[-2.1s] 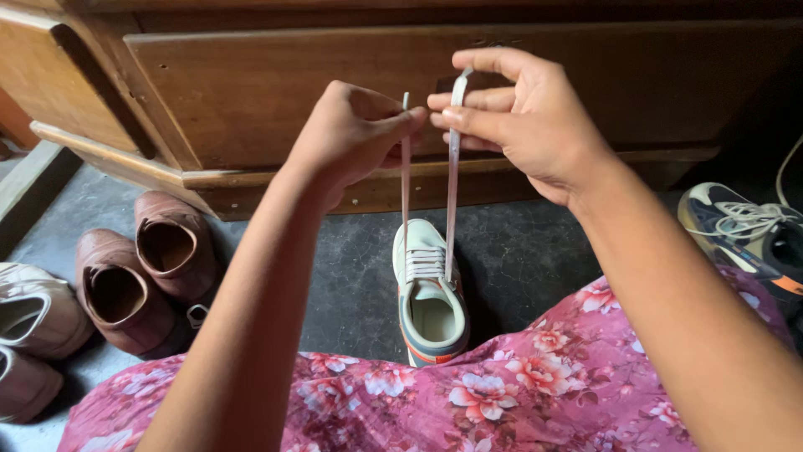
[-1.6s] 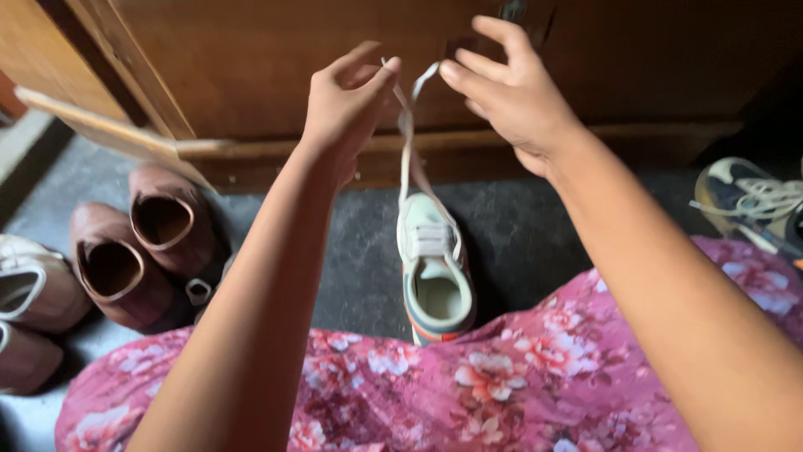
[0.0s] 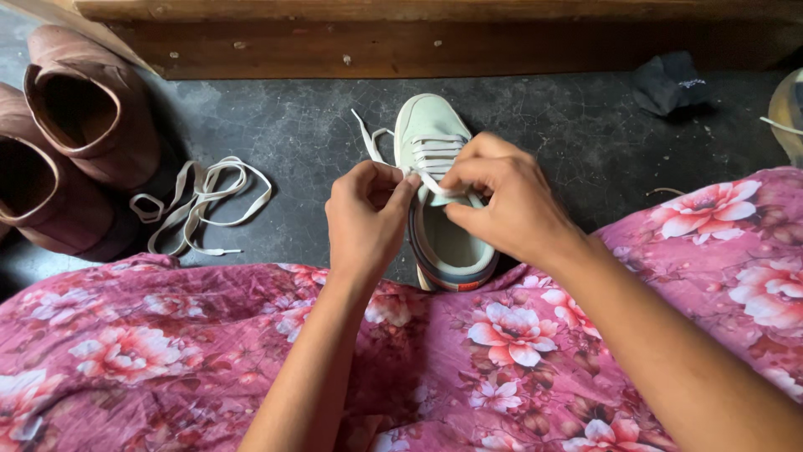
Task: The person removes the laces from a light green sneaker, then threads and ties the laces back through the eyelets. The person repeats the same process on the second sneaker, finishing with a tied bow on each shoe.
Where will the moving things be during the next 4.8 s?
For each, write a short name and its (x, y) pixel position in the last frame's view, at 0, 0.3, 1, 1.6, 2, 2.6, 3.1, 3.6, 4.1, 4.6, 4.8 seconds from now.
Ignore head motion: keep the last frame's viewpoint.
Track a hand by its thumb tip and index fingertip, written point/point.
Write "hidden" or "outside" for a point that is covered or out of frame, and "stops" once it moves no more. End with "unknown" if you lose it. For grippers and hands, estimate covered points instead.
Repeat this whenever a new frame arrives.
light green sneaker: (442, 188) (438, 184) (434, 185) (439, 188) (442, 183) (438, 177) (447, 176) (450, 178) (445, 176) (465, 119) (458, 130)
white shoelace of the green sneaker: (429, 168) (429, 163) (425, 162) (435, 164) (434, 161) (429, 156) (434, 156) (443, 157) (443, 167) (468, 137) (461, 143)
left hand: (415, 176)/(402, 185) (410, 177)/(401, 182) (408, 182)/(397, 188) (420, 182)/(407, 191) (438, 188)/(423, 200) (445, 218)/(416, 197) (450, 211)/(415, 187) (463, 200)/(446, 156) (456, 223)/(439, 192) (479, 239)/(397, 188) (468, 227)/(381, 200)
right hand: (449, 207)/(447, 186) (448, 207)/(439, 202) (445, 196)/(431, 193) (475, 195)/(470, 165) (479, 188)/(491, 193) (457, 185)/(463, 189) (452, 202)/(460, 203) (494, 138)/(454, 161) (496, 138)/(445, 150) (609, 125)/(470, 113) (594, 128)/(463, 121)

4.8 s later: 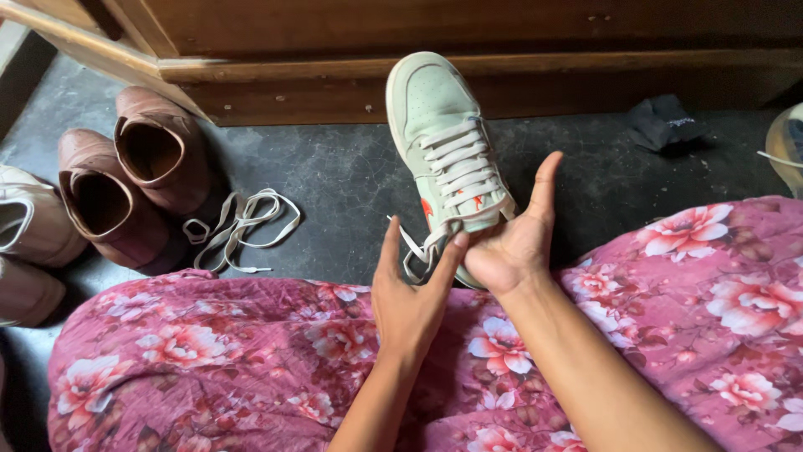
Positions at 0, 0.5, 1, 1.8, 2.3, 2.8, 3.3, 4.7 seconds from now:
light green sneaker: (454, 163) (448, 181) (445, 225) stops
white shoelace of the green sneaker: (457, 173) (446, 188) (437, 217) (441, 197) (438, 187) (437, 190) (448, 202) (437, 194)
left hand: (461, 242)/(390, 222) (459, 247)/(418, 221) (457, 253)/(435, 304) (425, 199)/(385, 218) (422, 89)/(368, 56) (436, 212)/(417, 216) (373, 128)/(384, 137) (441, 162)/(423, 129)
right hand: (565, 159)/(459, 156) (553, 160)/(447, 166) (464, 189)/(434, 200) (478, 244)/(485, 219) (465, 210)/(463, 206) (454, 212)/(461, 212) (521, 122)/(520, 133) (454, 196)/(453, 196)

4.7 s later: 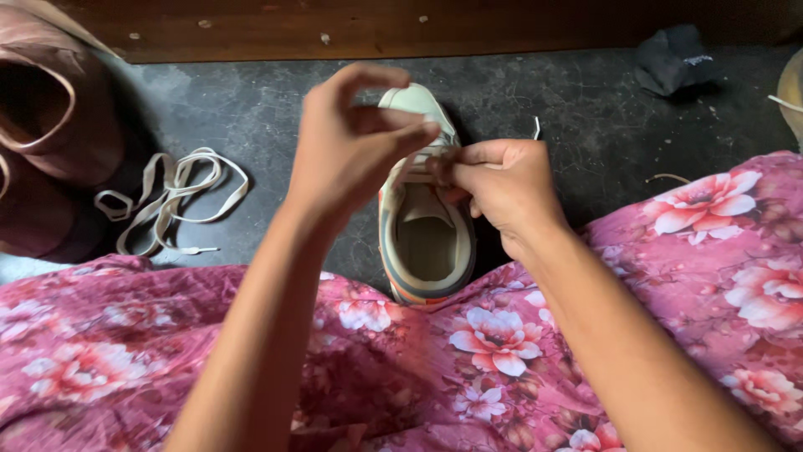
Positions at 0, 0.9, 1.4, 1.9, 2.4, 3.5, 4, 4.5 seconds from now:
white shoelace of the green sneaker: (424, 166) (415, 161) (434, 151) (421, 158) (427, 169) (429, 180) (430, 178) (423, 171)
left hand: (431, 129)/(406, 85) (345, 128)/(310, 144) (423, 176)/(419, 159) (416, 171)/(414, 157) (436, 186)/(422, 159) (393, 183)/(378, 176) (386, 185)/(354, 184) (401, 174)/(402, 185)
right hand: (445, 168)/(443, 168) (446, 156)/(435, 167) (449, 155)/(436, 162) (432, 184)/(430, 170) (453, 164)/(444, 182) (529, 121)/(540, 151) (483, 151)/(495, 176) (443, 179)/(451, 187)

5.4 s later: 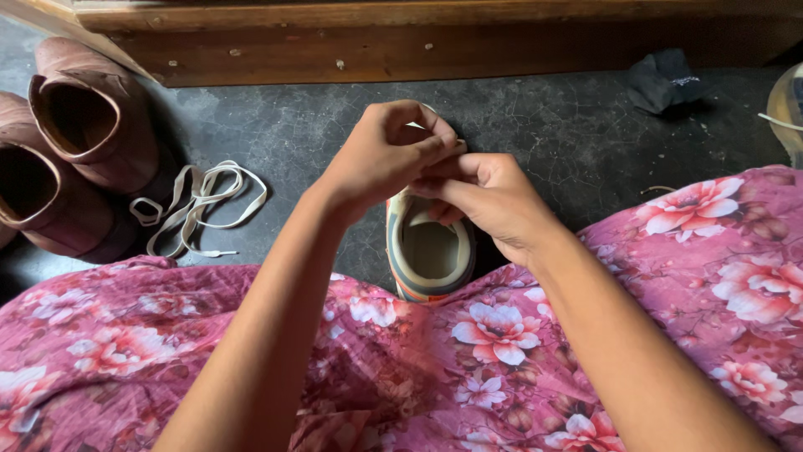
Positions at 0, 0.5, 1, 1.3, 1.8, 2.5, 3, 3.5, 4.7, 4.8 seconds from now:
white shoelace of the green sneaker: (433, 169) (428, 162) (411, 174) (412, 172) (426, 165) (437, 176) (443, 177) (441, 173) (435, 196) (434, 197)
left hand: (448, 140)/(448, 143) (419, 157)/(425, 153) (332, 227)/(317, 226) (393, 195)/(392, 159) (415, 177)/(411, 170) (425, 187)/(425, 174) (434, 191)/(428, 177) (437, 180)/(427, 172) (422, 209)/(420, 199) (423, 208)/(418, 193)
right hand: (424, 183)/(417, 187) (442, 163)/(430, 176) (441, 164)/(435, 182) (439, 167)/(434, 183) (435, 168)/(434, 162) (456, 158)/(443, 182) (462, 166)/(454, 186) (458, 154)/(455, 181) (434, 185)/(447, 212) (436, 181)/(445, 210)

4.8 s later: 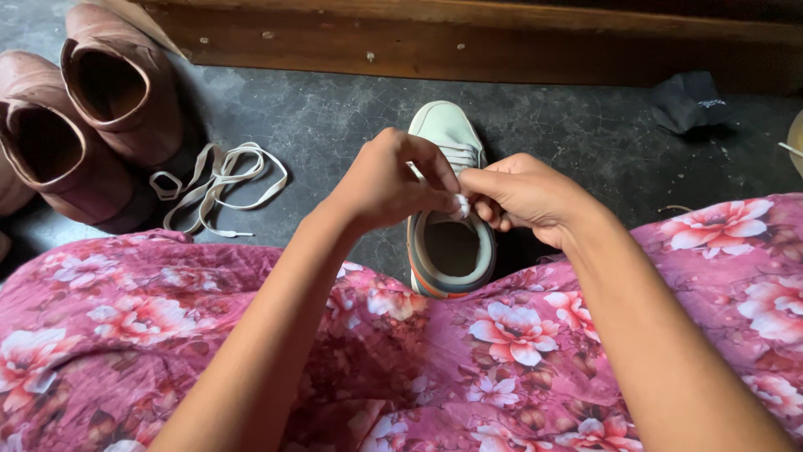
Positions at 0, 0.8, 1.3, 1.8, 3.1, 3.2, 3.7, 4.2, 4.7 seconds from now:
white shoelace of the green sneaker: (459, 195) (452, 187) (451, 175) (450, 177) (453, 186) (451, 186) (452, 180) (447, 184) (445, 183)
left hand: (449, 205)/(445, 190) (438, 207)/(424, 207) (433, 184)/(410, 168) (403, 186)/(401, 167) (410, 186)/(399, 205) (403, 188)/(391, 201) (401, 150)/(407, 170) (402, 171)/(394, 173) (388, 177)/(385, 173)
right hand: (461, 180)/(468, 208) (475, 178)/(475, 200) (480, 170)/(477, 187) (501, 165)/(497, 185) (504, 188)/(496, 192) (509, 189)/(501, 192) (495, 194)/(490, 185) (490, 195)/(487, 193) (494, 198)/(492, 195)

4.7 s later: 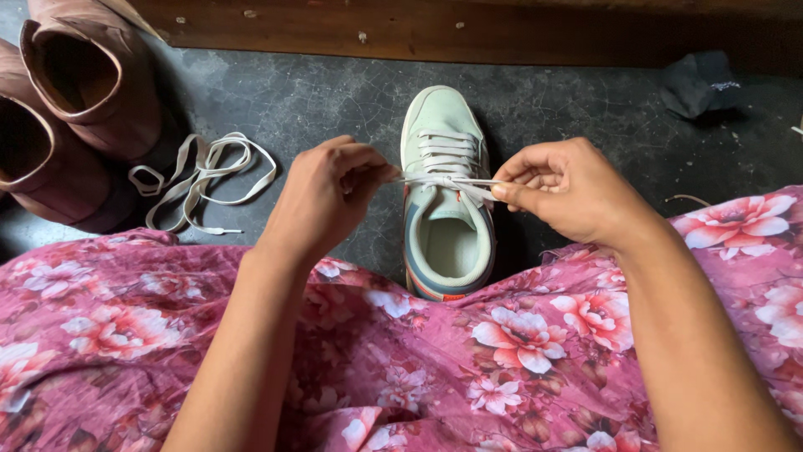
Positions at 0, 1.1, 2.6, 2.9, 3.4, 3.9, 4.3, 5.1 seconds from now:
left hand: (388, 171)/(385, 167) (380, 174)/(391, 171) (397, 174)/(407, 191) (408, 184)/(410, 191) (387, 190)/(395, 195) (382, 163)/(396, 175) (382, 191)/(386, 170) (384, 192)/(395, 181)
right hand: (498, 193)/(496, 189) (497, 189)/(491, 181) (496, 185)/(494, 175) (475, 201)/(482, 182) (481, 197)/(485, 195) (496, 191)/(487, 187) (491, 192)/(483, 196) (508, 174)/(487, 155)

